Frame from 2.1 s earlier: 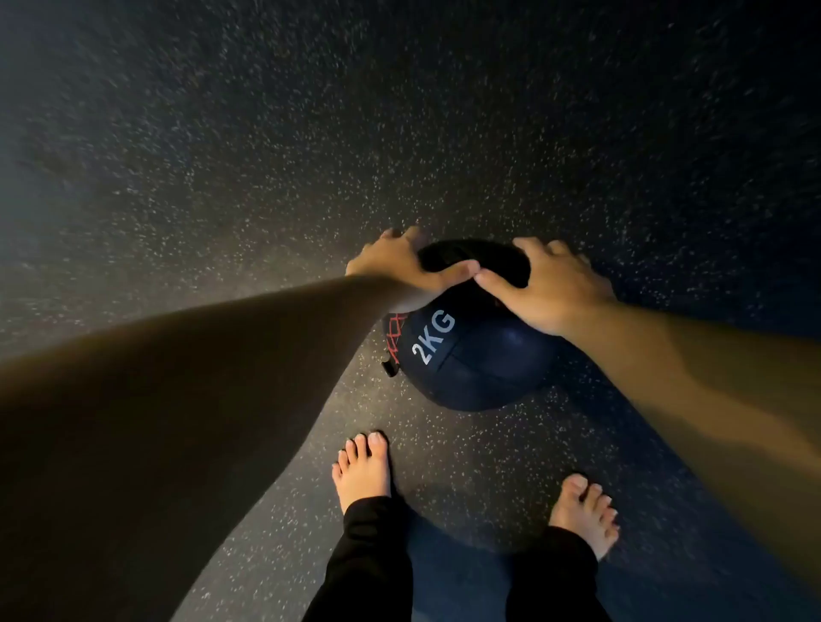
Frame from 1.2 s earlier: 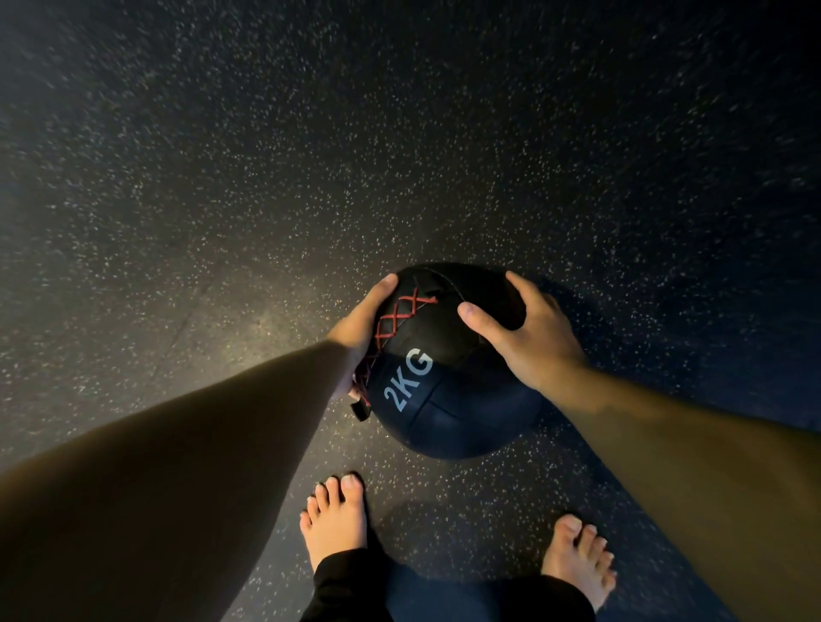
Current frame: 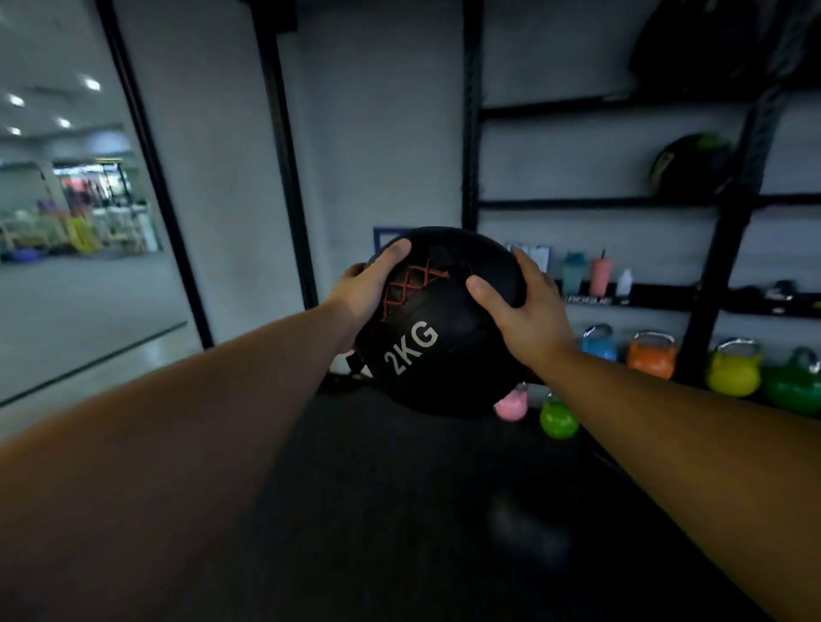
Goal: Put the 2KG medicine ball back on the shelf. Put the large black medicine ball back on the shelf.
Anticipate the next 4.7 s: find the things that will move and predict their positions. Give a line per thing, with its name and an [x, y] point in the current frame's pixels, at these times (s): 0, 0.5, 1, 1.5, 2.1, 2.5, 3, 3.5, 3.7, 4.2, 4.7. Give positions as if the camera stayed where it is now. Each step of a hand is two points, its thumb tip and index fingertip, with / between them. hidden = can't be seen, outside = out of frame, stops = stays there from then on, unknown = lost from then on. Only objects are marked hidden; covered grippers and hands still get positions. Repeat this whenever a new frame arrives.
black 2KG medicine ball with red laces: [444, 321] [548, 173] [527, 144] [533, 142] [511, 150] [505, 168] [509, 172] [512, 166] stops
left hand: [419, 233]/[406, 268] [533, 101]/[509, 137] [515, 95]/[498, 115] [521, 105]/[507, 118] [501, 124]/[493, 129] [505, 149]/[499, 137] [514, 155]/[510, 145] [517, 166]/[511, 157] [526, 178]/[523, 178] [550, 216]/[540, 219] [547, 263]/[540, 262]
right hand: [481, 271]/[507, 239] [588, 124]/[610, 102] [546, 117]/[573, 95] [545, 121]/[563, 101] [518, 138]/[540, 126] [517, 142]/[521, 142] [518, 155]/[522, 147] [531, 166]/[539, 162] [536, 174]/[540, 175] [565, 225]/[572, 228] [563, 267]/[574, 272]

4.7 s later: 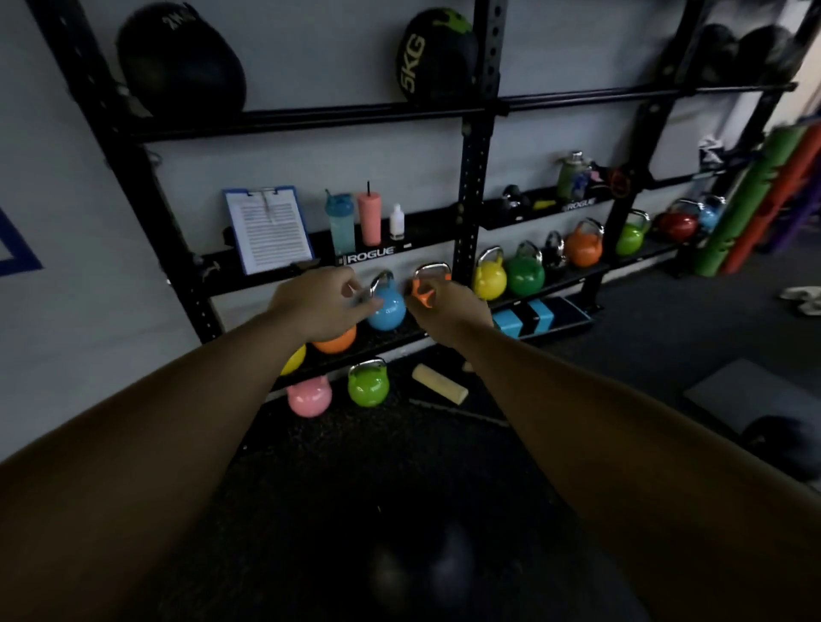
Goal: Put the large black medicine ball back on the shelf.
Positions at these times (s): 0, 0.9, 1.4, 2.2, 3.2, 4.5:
large black medicine ball: [418, 558] [418, 558] [418, 558] [414, 549] [385, 465] [300, 24]
left hand: [382, 301]/[359, 294] [435, 447]/[417, 433] [420, 483]/[408, 475] [392, 512]/[378, 507] [361, 425]/[355, 426] outside
right hand: [407, 296]/[420, 292] [458, 463]/[480, 445] [429, 489]/[449, 485] [424, 521]/[454, 509] [407, 448]/[434, 437] outside

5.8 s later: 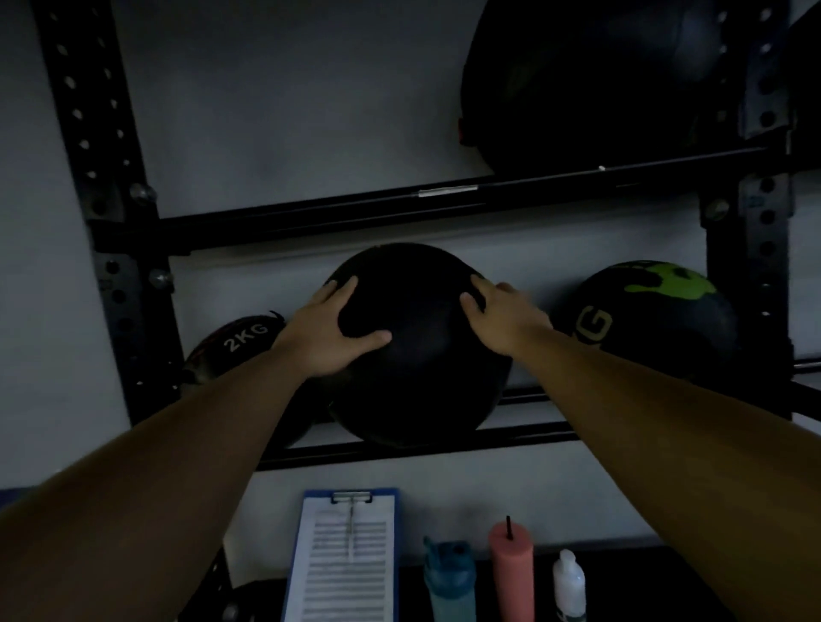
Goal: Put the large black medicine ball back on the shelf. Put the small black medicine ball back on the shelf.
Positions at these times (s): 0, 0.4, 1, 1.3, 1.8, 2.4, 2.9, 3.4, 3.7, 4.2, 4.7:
large black medicine ball: [413, 344] [477, 347] stops
left hand: [389, 329]/[356, 279] [445, 395]/[431, 342] outside unknown
right hand: [460, 292]/[473, 273] [530, 374]/[540, 338] unknown

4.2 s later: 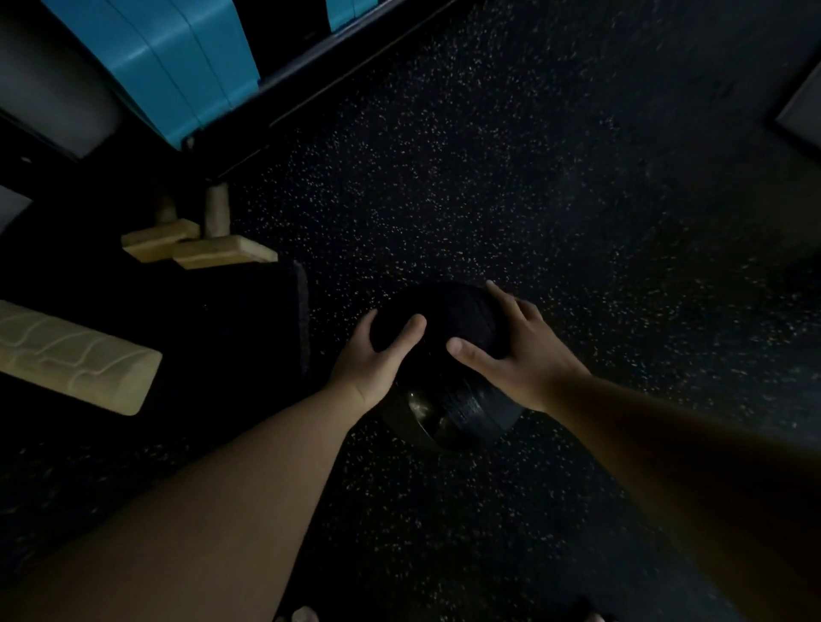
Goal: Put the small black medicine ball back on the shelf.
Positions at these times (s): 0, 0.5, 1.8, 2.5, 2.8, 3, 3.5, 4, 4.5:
left hand: [425, 313]/[379, 306] [417, 299]/[374, 299] unknown

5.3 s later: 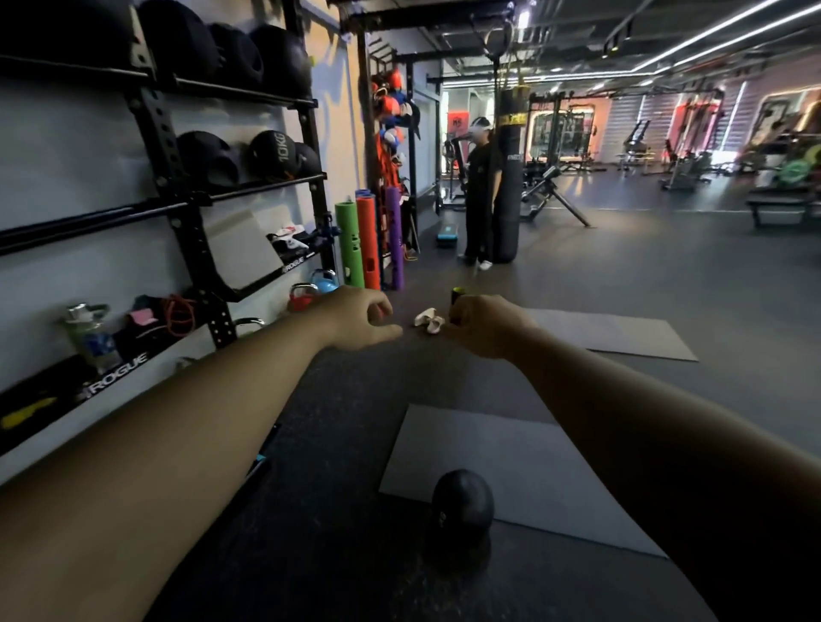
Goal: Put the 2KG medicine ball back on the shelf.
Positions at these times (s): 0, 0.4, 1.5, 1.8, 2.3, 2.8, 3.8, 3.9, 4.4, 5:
black 2KG medicine ball with red laces: [462, 504] [462, 504] [462, 504] [462, 504] [462, 504] [467, 499] [413, 366] [394, 331] [269, 199] [26, 160]
left hand: [403, 332]/[391, 316] [400, 326]/[391, 315] [453, 338]/[443, 334] [457, 375]/[449, 373] [452, 441]/[443, 446] [454, 471]/[453, 480] [399, 346]/[395, 352] [380, 316]/[378, 321] [231, 172]/[225, 180] outside
right hand: [443, 325]/[453, 323] [495, 328]/[507, 322] [515, 349]/[527, 347] [503, 386]/[514, 386] [478, 461]/[490, 462] [475, 478]/[488, 477] [421, 351]/[430, 342] [406, 320]/[414, 311] [274, 181]/[275, 163] [43, 139]/[39, 112]

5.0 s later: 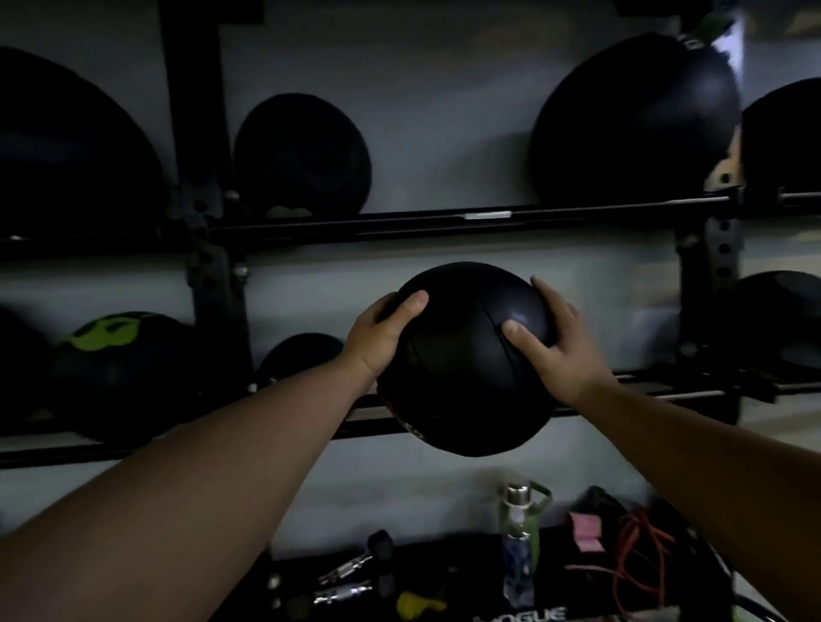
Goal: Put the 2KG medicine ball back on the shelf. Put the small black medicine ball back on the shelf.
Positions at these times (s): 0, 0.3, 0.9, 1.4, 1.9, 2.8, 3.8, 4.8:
black 2KG medicine ball with red laces: [470, 359] [430, 341] [411, 354] [405, 355] [366, 357] hidden hidden hidden
left hand: [427, 293]/[425, 299] [406, 293]/[387, 293] [388, 309]/[386, 305] [396, 324]/[386, 313] [452, 342]/[449, 330] unknown
right hand: [506, 325]/[529, 277] [459, 311]/[467, 278] [429, 300]/[423, 310] [444, 324]/[444, 324] [542, 348]/[568, 345] unknown

